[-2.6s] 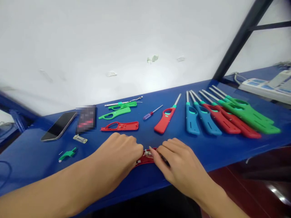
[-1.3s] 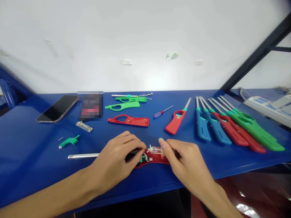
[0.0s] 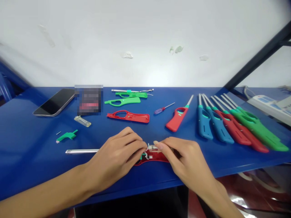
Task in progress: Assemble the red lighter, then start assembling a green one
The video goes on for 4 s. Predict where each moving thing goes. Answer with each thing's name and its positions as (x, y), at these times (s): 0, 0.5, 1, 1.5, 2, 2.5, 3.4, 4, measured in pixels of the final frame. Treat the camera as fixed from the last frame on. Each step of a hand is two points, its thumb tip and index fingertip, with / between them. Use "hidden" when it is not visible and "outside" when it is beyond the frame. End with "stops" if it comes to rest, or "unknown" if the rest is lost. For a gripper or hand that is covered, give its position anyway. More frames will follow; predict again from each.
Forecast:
left hand: (145, 148)/(148, 149) (145, 147)/(147, 149) (144, 149)/(146, 151) (144, 148)/(146, 150) (145, 150)/(145, 153) (145, 149)/(147, 151) (144, 149)/(147, 152) (149, 167)/(153, 150)
right hand: (157, 142)/(164, 158) (158, 142)/(165, 158) (158, 143)/(160, 156) (159, 142)/(171, 159) (158, 144)/(159, 156) (160, 142)/(175, 162) (160, 145)/(167, 160) (159, 143)/(171, 157)

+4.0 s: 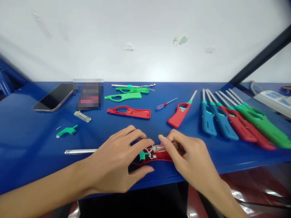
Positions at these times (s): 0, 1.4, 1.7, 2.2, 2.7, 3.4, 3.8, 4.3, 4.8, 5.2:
red lighter body with metal barrel: (148, 156) (149, 153) (149, 153) (148, 153) (149, 153) (150, 151) (151, 151) (151, 151) (150, 151) (147, 148)
clear fuel tank: (159, 148) (160, 147) (160, 147) (160, 147) (161, 147) (163, 146) (163, 146) (162, 146) (162, 146) (158, 141)
left hand: (150, 163)/(154, 145) (150, 158)/(153, 149) (149, 158)/(153, 150) (150, 158)/(154, 152) (149, 156)/(154, 152) (149, 153)/(153, 149) (149, 152)/(151, 150) (150, 154)/(152, 150) (149, 151)/(156, 143) (148, 149)/(154, 139)
right hand: (161, 139)/(173, 153) (161, 143)/(155, 144) (161, 144)/(155, 145) (161, 144)/(155, 145) (161, 144)/(155, 146) (161, 144)/(154, 145) (162, 144)/(154, 146) (162, 144)/(154, 147) (162, 143)/(158, 147) (165, 140)/(158, 138)

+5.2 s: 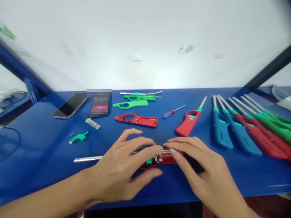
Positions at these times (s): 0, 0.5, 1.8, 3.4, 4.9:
red lighter body with metal barrel: (155, 159) (153, 158) (147, 158) (153, 160) (151, 160)
red lighter cover half: (137, 120) (139, 121) (166, 148) (161, 157) (158, 157)
left hand: (155, 161)/(162, 150) (128, 123)/(134, 109) (135, 147)/(147, 138) (126, 157)/(136, 147) (123, 159)/(133, 146)
right hand: (173, 152)/(166, 149) (179, 146)/(172, 150) (195, 144)/(197, 167) unknown

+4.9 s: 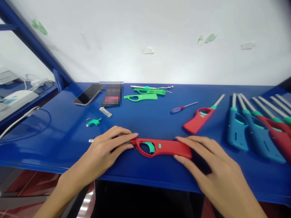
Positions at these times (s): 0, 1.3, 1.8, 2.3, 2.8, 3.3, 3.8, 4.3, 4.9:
red lighter body with metal barrel: (156, 149) (155, 149) (155, 150) (155, 149) (155, 149) (155, 149) (155, 150) (155, 157) (156, 159)
red lighter cover half: (162, 147) (161, 147) (162, 148) (161, 148) (161, 148) (162, 148) (161, 148) (164, 153) (163, 155)
left hand: (130, 144)/(139, 134) (129, 145)/(139, 140) (128, 143)/(139, 139) (130, 144)/(140, 140) (130, 145)/(140, 141) (130, 145)/(140, 141) (130, 145)/(141, 143) (134, 148)/(142, 146) (139, 155)/(146, 149)
right hand: (181, 153)/(178, 139) (179, 154)/(177, 139) (179, 154)/(177, 139) (179, 154)/(177, 138) (179, 153)/(177, 138) (179, 155)/(176, 139) (180, 154)/(176, 139) (178, 160)/(173, 145) (176, 162)/(174, 153)

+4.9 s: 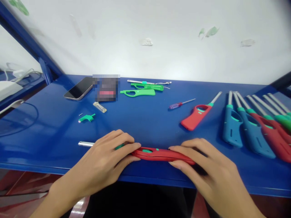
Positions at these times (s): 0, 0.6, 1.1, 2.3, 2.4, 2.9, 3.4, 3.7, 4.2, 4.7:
red lighter body with metal barrel: (152, 157) (154, 160) (158, 153) (156, 155) (156, 155) (164, 160) (164, 160) (165, 159) (167, 155) (171, 151)
red lighter cover half: (160, 153) (161, 157) (166, 151) (163, 149) (163, 150) (172, 155) (172, 155) (173, 155) (174, 150) (175, 148)
left hand: (135, 152)/(142, 146) (135, 150)/(143, 151) (136, 148)/(142, 139) (132, 151)/(140, 144) (131, 152)/(141, 146) (135, 158)/(147, 152) (137, 156)/(147, 154) (139, 153)/(148, 154) (147, 155)/(153, 146) (139, 144)/(148, 137)
right hand: (173, 159)/(171, 150) (166, 164)/(161, 153) (176, 156)/(166, 144) (181, 153)/(169, 149) (176, 155)/(167, 148) (164, 157)/(154, 151) (167, 156)/(154, 150) (168, 156)/(156, 150) (163, 152)/(155, 141) (151, 161)/(151, 140)

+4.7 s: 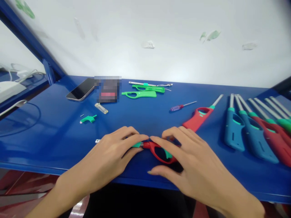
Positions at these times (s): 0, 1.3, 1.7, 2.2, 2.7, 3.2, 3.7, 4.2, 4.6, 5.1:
red lighter cover half: (176, 150) (178, 148) (181, 150) (180, 155) (180, 151) (182, 154) (181, 153) (181, 153) (181, 152) (176, 152)
left hand: (140, 146)/(149, 139) (142, 148)/(150, 146) (142, 148)/(150, 145) (141, 148)/(151, 149) (143, 146)/(151, 146) (146, 145)/(150, 150) (148, 143)/(155, 147) (148, 144)/(156, 145) (148, 143)/(154, 142) (146, 140)/(152, 144)
right hand: (152, 163)/(152, 142) (160, 152)/(157, 139) (157, 157)/(158, 138) (165, 150)/(158, 144) (157, 155)/(159, 148) (159, 162)/(164, 148) (158, 163)/(163, 149) (158, 162)/(164, 149) (157, 162)/(163, 147) (164, 146)/(161, 153)

